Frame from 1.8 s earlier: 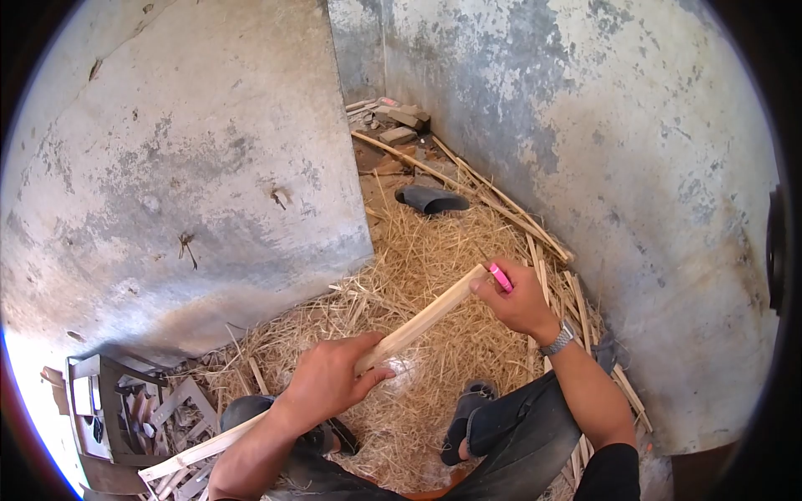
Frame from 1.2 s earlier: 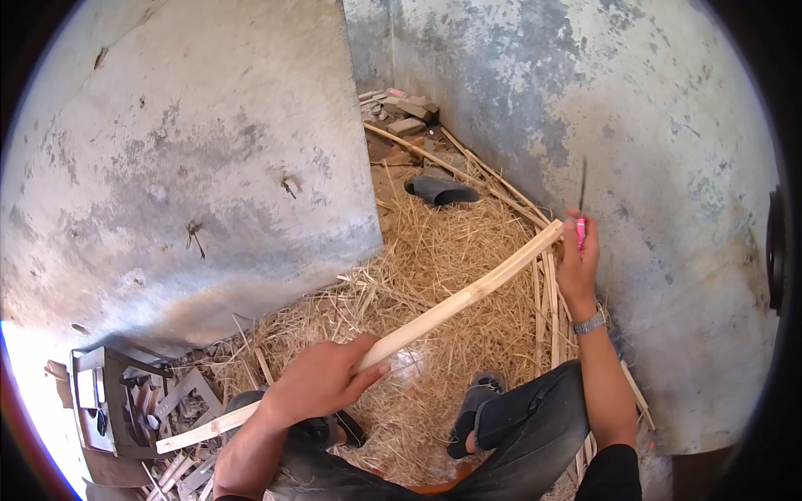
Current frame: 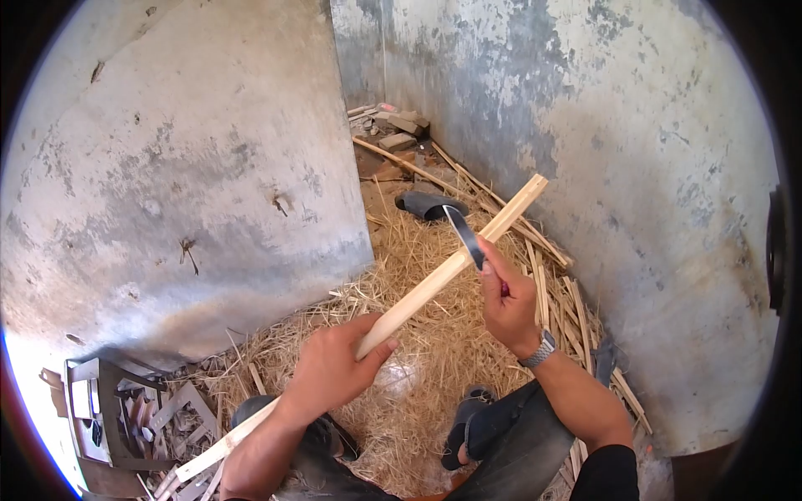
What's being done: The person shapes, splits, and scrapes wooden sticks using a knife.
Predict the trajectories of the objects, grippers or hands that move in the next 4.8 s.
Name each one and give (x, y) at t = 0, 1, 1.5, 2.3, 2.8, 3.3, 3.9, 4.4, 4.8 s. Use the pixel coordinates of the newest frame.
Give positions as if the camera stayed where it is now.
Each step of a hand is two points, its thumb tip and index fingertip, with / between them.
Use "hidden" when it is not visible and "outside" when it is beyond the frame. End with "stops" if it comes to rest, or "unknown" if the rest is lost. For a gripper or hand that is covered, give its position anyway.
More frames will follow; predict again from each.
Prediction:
long flat wooden stick: (382, 329) (368, 337) (353, 318) (371, 338) (358, 351) (350, 328) (364, 340) (354, 347) (355, 342)
pink-handled knife: (480, 261) (455, 286) (459, 283) (428, 314) (444, 296) (516, 220) (481, 260) (483, 256) (477, 261)
left hand: (392, 343)/(379, 321) (378, 352)/(368, 340) (365, 331)/(353, 316) (387, 344)/(371, 318) (374, 355)/(363, 336) (356, 351)/(345, 349) (371, 354)/(360, 355) (368, 347)/(357, 360) (362, 339)/(349, 357)
right hand: (485, 268)/(479, 238) (460, 295)/(457, 264) (465, 283)/(451, 290) (428, 322)/(446, 323) (437, 305)/(451, 312) (512, 224)/(518, 247) (480, 271)/(487, 295) (487, 265)/(489, 290) (479, 269)/(485, 293)

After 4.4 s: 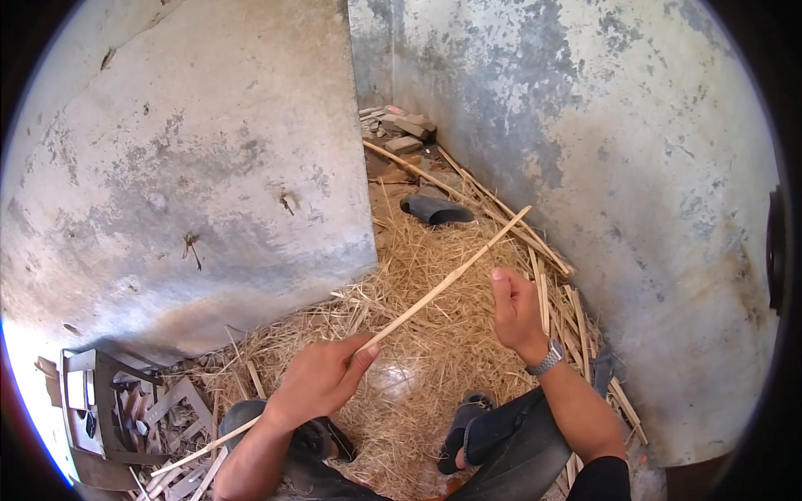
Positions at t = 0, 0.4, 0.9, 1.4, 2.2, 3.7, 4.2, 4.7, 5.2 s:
long flat wooden stick: (361, 349) (362, 344) (368, 350) (407, 328) (416, 299) (453, 285) (452, 287) (436, 272) (426, 270)
pink-handled knife: (491, 263) (485, 267) (487, 272) (569, 237) (574, 237) (484, 275) (436, 309) (426, 304) (445, 285)
left hand: (375, 350)/(363, 362) (369, 342)/(354, 359) (378, 351)/(367, 360) (365, 361)/(346, 362) (344, 346)/(319, 349) (380, 345)/(357, 333) (385, 346)/(367, 329) (383, 343)/(373, 321) (372, 342)/(363, 319)
right hand: (495, 272)/(496, 297) (488, 275)/(492, 300) (462, 287)/(471, 290) (543, 236)/(548, 256) (573, 246)/(560, 260) (487, 285)/(488, 315) (453, 305)/(461, 338) (434, 307)/(446, 338) (452, 289)/(462, 322)

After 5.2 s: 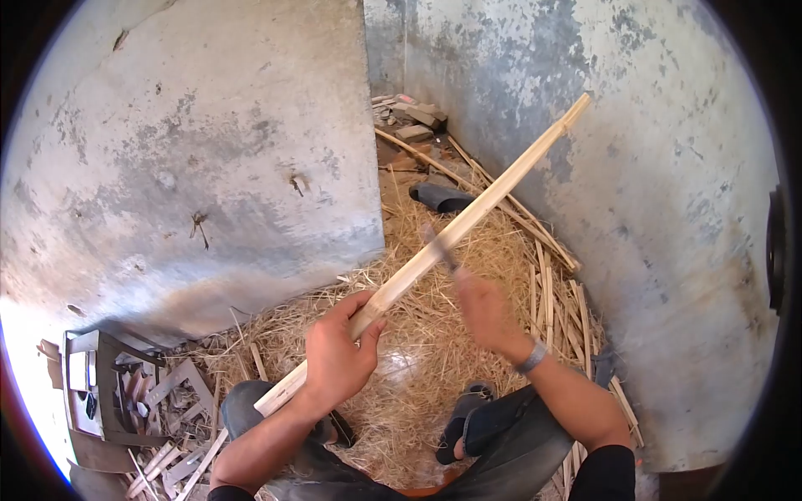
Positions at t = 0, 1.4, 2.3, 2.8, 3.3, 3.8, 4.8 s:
long flat wooden stick: (434, 252) (428, 266) (449, 281) (446, 281) (402, 303) (408, 311) (404, 290)
pink-handled knife: (452, 268) (408, 313) (522, 244) (580, 233) (493, 254) (480, 254) (440, 269)
left hand: (377, 322)/(369, 298) (381, 342)/(366, 306) (385, 353)/(363, 314) (362, 339)/(342, 302) (358, 339)/(347, 333) (367, 337)/(361, 337) (325, 291)/(330, 284)
right hand: (459, 272)/(468, 306) (416, 318)/(427, 349) (485, 250)/(486, 263) (555, 227)/(555, 244) (496, 265)/(484, 281) (488, 265)/(486, 236) (444, 289)/(444, 254)

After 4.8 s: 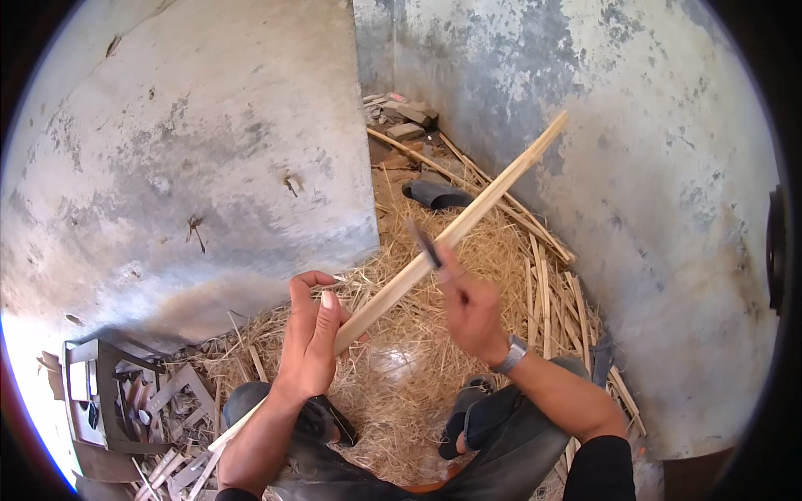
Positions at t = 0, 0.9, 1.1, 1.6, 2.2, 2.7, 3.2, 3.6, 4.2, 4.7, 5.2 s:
long flat wooden stick: (401, 284) (384, 270) (395, 271) (413, 300) (394, 323) (391, 327) (376, 326) (371, 328) (372, 328) (363, 337) (357, 337)
pink-handled knife: (436, 263) (459, 244) (383, 314) (479, 255) (457, 274) (447, 280) (425, 277) (423, 277) (425, 279) (427, 275) (435, 270)
left hand: (323, 288)/(328, 281) (247, 286)/(307, 269) (259, 283)/(320, 268) (362, 309)/(357, 292) unknown
right hand: (440, 282)/(439, 248) (446, 269)/(434, 255) (409, 323)/(393, 310) (451, 269)/(484, 218) (436, 287)/(457, 239) (427, 292)/(445, 249) (409, 287)/(420, 256) (404, 291)/(416, 261) (407, 291)/(421, 259) (408, 290)/(423, 257) (416, 285)/(430, 243)

